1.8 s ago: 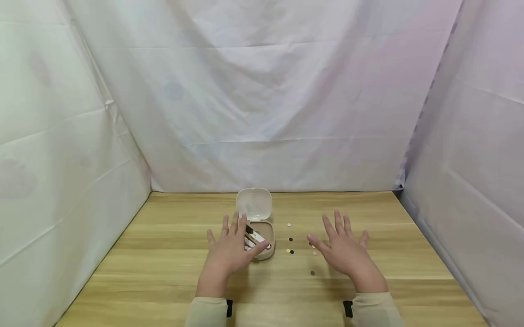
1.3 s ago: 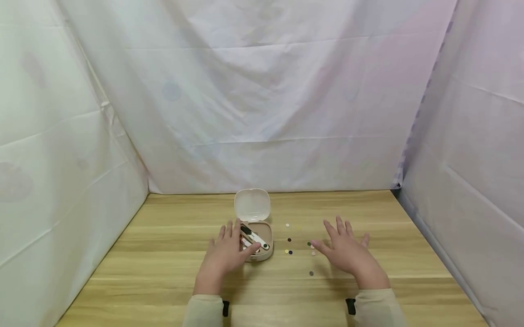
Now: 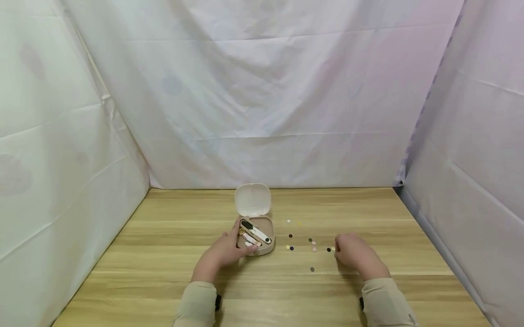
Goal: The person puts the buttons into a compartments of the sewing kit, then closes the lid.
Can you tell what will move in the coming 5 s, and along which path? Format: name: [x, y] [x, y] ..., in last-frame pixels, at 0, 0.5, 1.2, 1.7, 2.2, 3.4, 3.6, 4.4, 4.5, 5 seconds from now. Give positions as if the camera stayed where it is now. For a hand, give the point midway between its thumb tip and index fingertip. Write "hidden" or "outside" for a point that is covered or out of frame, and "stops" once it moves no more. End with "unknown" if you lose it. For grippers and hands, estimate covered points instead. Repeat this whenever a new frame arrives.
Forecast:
teal button: [336, 254] hidden hidden hidden hidden [270, 230] stops
right hand: [339, 255] [342, 259] [338, 251] [309, 235] [289, 228] [273, 233] [279, 230] [315, 243] [321, 244] [335, 251]

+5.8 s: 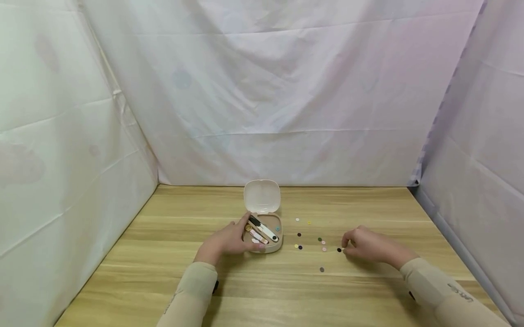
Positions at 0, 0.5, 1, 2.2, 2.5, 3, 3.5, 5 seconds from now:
cream button: [343, 249] [343, 247] [327, 235] [275, 220] [274, 225] stops
right hand: [345, 254] [345, 251] [330, 239] [277, 225] [275, 230] [275, 230] [273, 230] [308, 225]

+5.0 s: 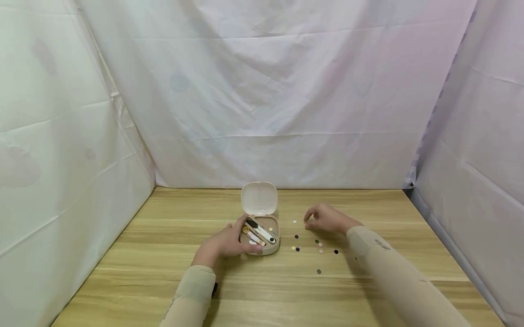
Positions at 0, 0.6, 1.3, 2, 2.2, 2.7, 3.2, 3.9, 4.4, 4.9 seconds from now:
yellow button: [306, 226] [306, 226] [306, 226] [287, 218] [281, 217] [271, 219] [267, 224] stops
right hand: [306, 227] [307, 229] [307, 229] [288, 220] [282, 220] [271, 224] [267, 228] [272, 221] [281, 216] [290, 218]

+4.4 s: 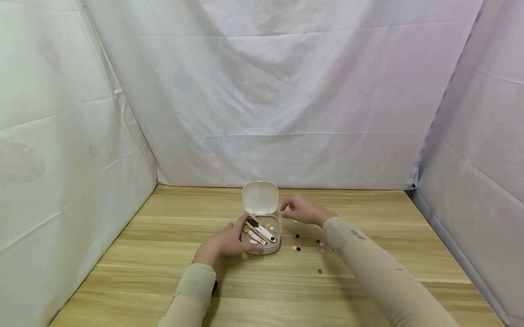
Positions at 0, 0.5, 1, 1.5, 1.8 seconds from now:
right hand: [282, 216] [290, 217] [296, 222] stops

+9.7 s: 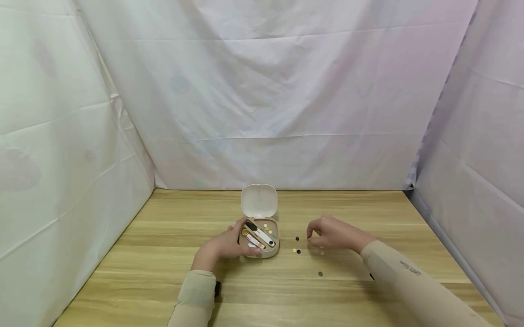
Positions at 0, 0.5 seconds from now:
black button: [308, 238] [285, 221]
right hand: [311, 243] [287, 224]

